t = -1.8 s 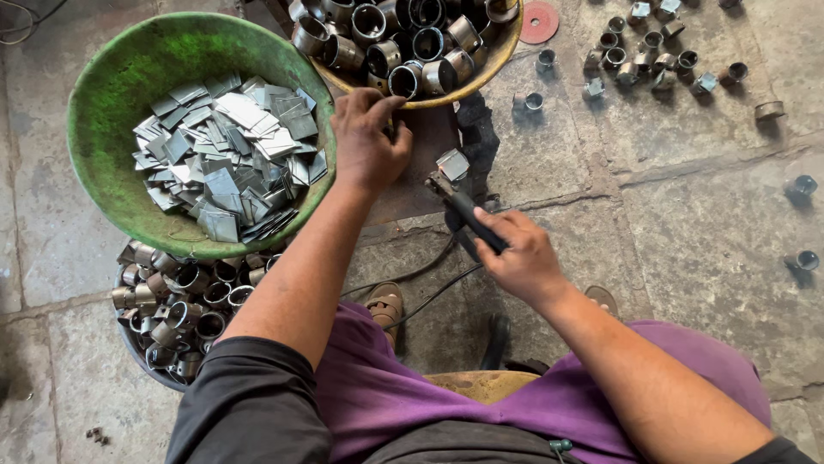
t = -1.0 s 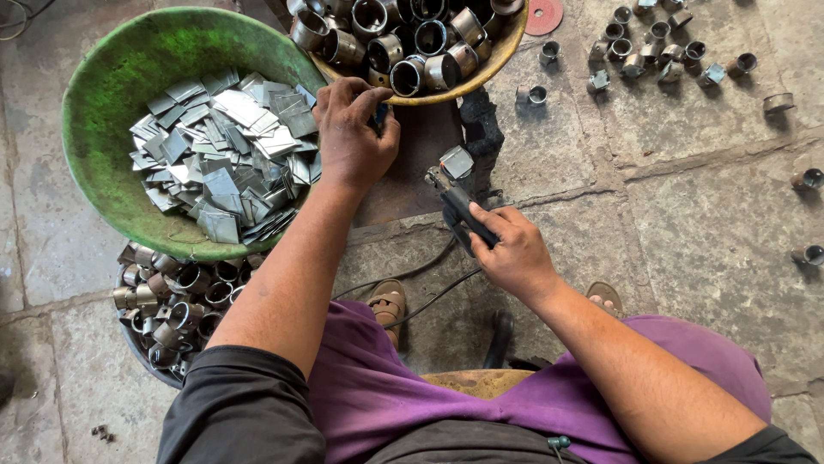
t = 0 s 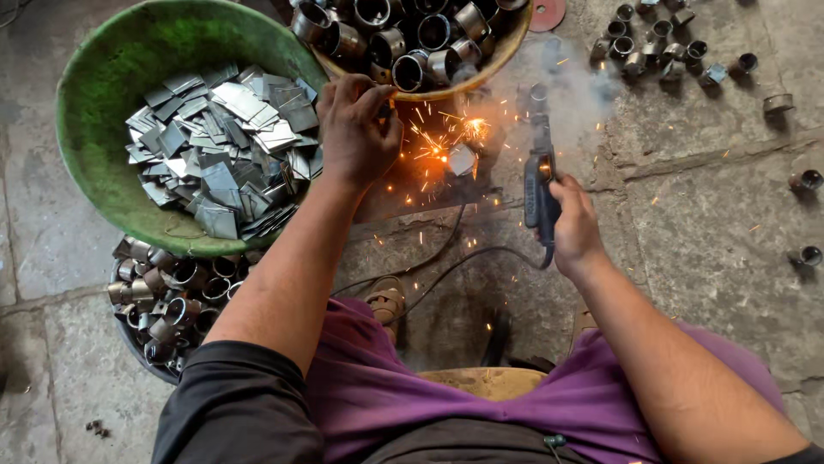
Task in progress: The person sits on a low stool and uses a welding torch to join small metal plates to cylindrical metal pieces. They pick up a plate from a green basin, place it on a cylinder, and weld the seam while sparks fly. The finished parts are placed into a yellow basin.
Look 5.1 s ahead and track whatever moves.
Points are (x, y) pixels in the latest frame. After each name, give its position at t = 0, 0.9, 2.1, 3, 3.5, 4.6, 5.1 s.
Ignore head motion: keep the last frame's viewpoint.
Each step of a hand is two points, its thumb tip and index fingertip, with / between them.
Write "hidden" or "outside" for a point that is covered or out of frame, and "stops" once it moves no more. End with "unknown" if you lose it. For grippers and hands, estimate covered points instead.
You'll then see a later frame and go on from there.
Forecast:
black welding electrode holder: (541, 180) (501, 199) (562, 159) (650, 134) (685, 134) (636, 145) (618, 147)
metal cylinder capped with square plate: (461, 160) (461, 160) (461, 159) (548, 143) (712, 39) hidden hidden
short metal cylinder: hidden hidden hidden hidden (490, 8) (458, 162) (453, 164)
left hand: (394, 114)/(391, 90) (396, 122)/(396, 99) (458, 186)/(478, 116) (531, 183)/(546, 118) (474, 40)/(473, 41) (449, 157)/(443, 144) (446, 155)/(444, 138)
right hand: (557, 185)/(540, 177) (482, 236)/(514, 188) (541, 187)/(564, 154) (633, 155)/(643, 124) (677, 138)/(670, 135) (619, 157)/(625, 143) (602, 158)/(609, 143)

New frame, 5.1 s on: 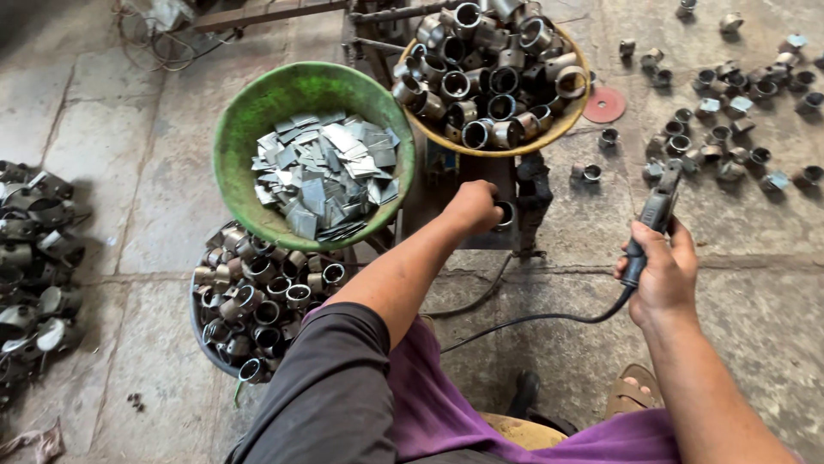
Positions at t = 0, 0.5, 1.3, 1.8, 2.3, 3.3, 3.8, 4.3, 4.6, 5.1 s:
black welding electrode holder: (654, 219) (652, 218) (629, 215) (614, 223) (594, 225) (538, 253) stops
small square metal plate: hidden hidden (478, 188) (498, 209) stops
left hand: (496, 210)/(496, 196) (378, 169)/(379, 156) (468, 203)/(457, 194) (490, 227)/(487, 197) (493, 227)/(486, 194) (488, 232)/(487, 217) stops
right hand: (639, 226)/(646, 216) (634, 228)/(645, 218) (611, 228)/(625, 210) (596, 237)/(616, 215) (574, 248)/(600, 222) (518, 284)/(551, 247) stops

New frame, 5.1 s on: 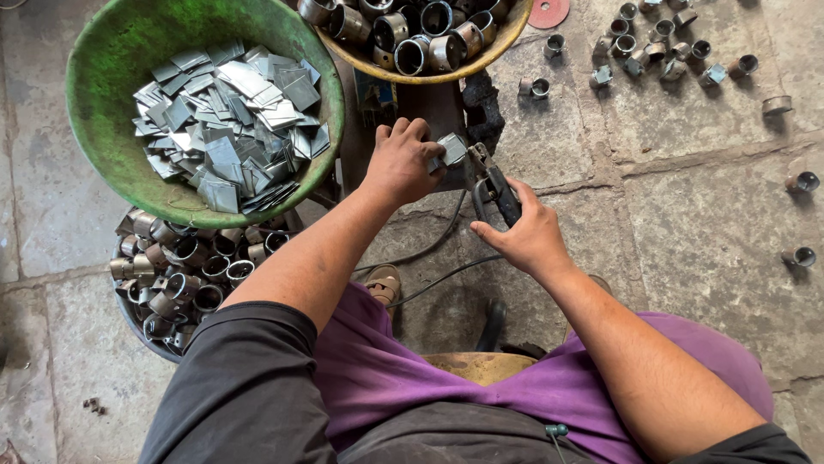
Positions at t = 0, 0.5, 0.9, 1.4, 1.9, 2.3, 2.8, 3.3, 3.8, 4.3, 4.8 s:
black welding electrode holder: (493, 188) (495, 191) (495, 190) (526, 168) (456, 201) (461, 201) (468, 209) (507, 162) (580, 145) (642, 129) (657, 125)
short metal cylinder: (449, 155) (448, 154) (446, 154) (449, 156) (458, 160) (458, 160) (458, 159) (459, 158) (460, 158) (509, 201) (571, 63)
small square metal plate: (451, 148) (449, 147) (447, 146) (449, 149) (458, 155) (458, 155) (460, 154) (462, 152) (463, 151) (515, 197) hidden
left hand: (441, 172)/(439, 155) (443, 175)/(438, 152) (439, 172)/(443, 150) (437, 174)/(442, 150) (400, 106)/(398, 82) (395, 110)/(396, 85) (397, 109)/(396, 85) (398, 112)/(401, 82) (456, 184)/(478, 114) (511, 207)/(537, 169) (391, 19)/(383, 5)
right hand: (475, 227)/(506, 180) (472, 228)/(504, 182) (473, 227)/(505, 185) (520, 183)/(527, 161) (468, 235)/(468, 203) (471, 231)/(471, 200) (468, 229)/(470, 199) (511, 191)/(526, 160) (590, 172)/(592, 145) (651, 155)/(653, 125) (664, 152)/(658, 133)

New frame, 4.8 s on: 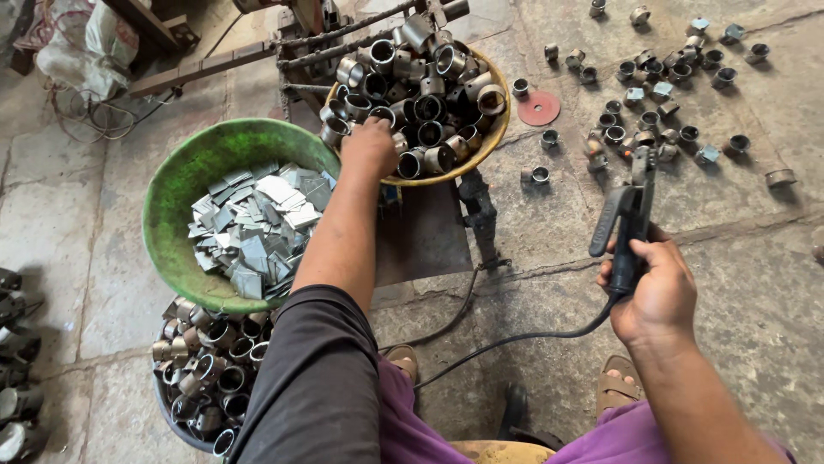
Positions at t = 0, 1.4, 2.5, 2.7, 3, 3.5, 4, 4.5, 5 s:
black welding electrode holder: (631, 219) (581, 233) (567, 233) (561, 234) (545, 238) (541, 242) (529, 252) (520, 257) (497, 260)
short metal cylinder: (381, 120) (443, 242) (441, 245) (441, 245) (441, 245) (442, 244) stops
small square metal plate: hidden hidden hidden (369, 192) (440, 234) (443, 235) stops
left hand: (394, 140)/(387, 131) (445, 235)/(438, 218) (328, 205)/(320, 198) (369, 208)/(360, 197) (440, 246)/(431, 222) (446, 250)/(435, 223) (449, 252)/(436, 218) (449, 251)/(440, 229) (447, 259)/(442, 242)
right hand: (641, 244)/(634, 225) (589, 245)/(587, 234) (575, 247)/(576, 232) (569, 248)/(568, 233) (553, 251)/(553, 237) (545, 257)/(544, 243) (534, 263)/(533, 248) (529, 266)/(526, 253) (507, 282)/(512, 264)

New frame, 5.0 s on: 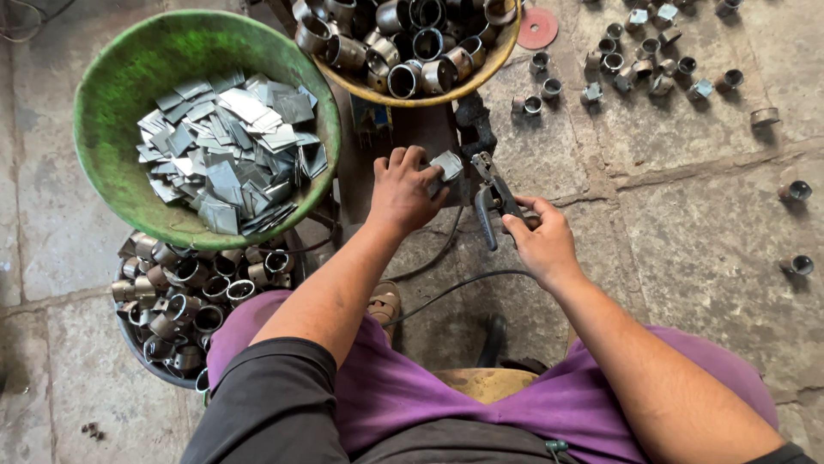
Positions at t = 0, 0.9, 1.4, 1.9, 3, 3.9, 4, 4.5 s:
black welding electrode holder: (497, 196) (486, 203) (485, 203) (502, 208) (460, 218) (462, 220) (461, 220) (450, 226)
left hand: (444, 194)/(439, 176) (443, 195)/(440, 177) (441, 199)/(440, 176) (429, 191)/(432, 172) (387, 124)/(384, 101) (388, 125)/(383, 107) (386, 124)/(382, 107) (380, 119)/(376, 103)
right hand: (507, 219)/(512, 200) (497, 224)/(503, 206) (494, 224)/(500, 206) (505, 216)/(515, 200) (472, 245)/(472, 215) (468, 238)/(471, 210) (468, 237)/(470, 209) (463, 253)/(462, 221)

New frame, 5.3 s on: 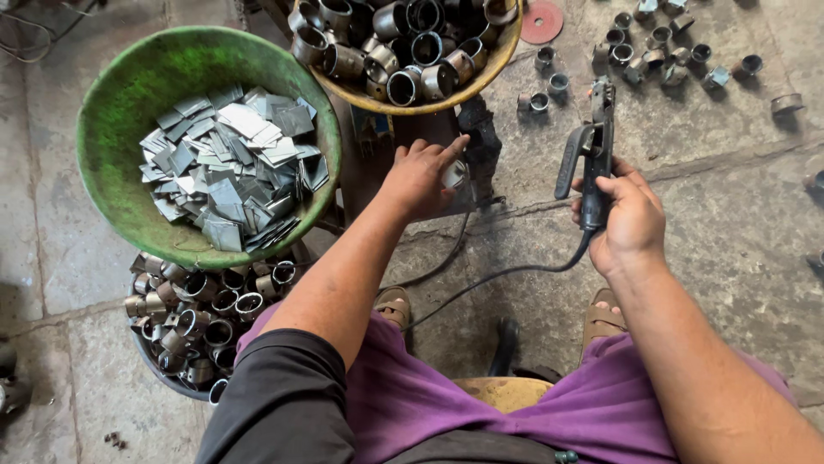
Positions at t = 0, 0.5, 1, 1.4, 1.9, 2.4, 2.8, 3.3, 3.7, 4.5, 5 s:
black welding electrode holder: (595, 155) (633, 157) (662, 149) (633, 159) (630, 159) (627, 160) (640, 167) (598, 185) (588, 195) (573, 237) (566, 247)
short metal cylinder: (455, 177) (468, 208) (652, 84) hidden hidden hidden hidden hidden hidden hidden hidden
small square metal plate: (455, 171) (469, 204) hidden hidden hidden hidden hidden hidden hidden hidden hidden
thin welding rod: hidden hidden hidden hidden (374, 172) (382, 219) (496, 352) (452, 216) (446, 230) (450, 163) (447, 147)
left hand: (445, 195)/(466, 135) (462, 232)/(478, 197) (384, 147)/(382, 144) (364, 131)/(365, 131) (407, 249)/(409, 246) (365, 207)/(378, 204) (511, 312)/(524, 312) (449, 231)/(450, 216) (458, 244)/(468, 222) (382, 177)/(377, 171) (375, 146)/(360, 122)
right hand: (606, 181)/(601, 158) (650, 180)/(634, 160) (698, 154)/(656, 153) (639, 160)/(628, 164) (646, 164)/(612, 165) (589, 203)/(608, 164) (613, 184)/(649, 171) (572, 221)/(583, 221) (566, 225)/(576, 229) (577, 246)/(562, 212) (553, 242)/(559, 223)

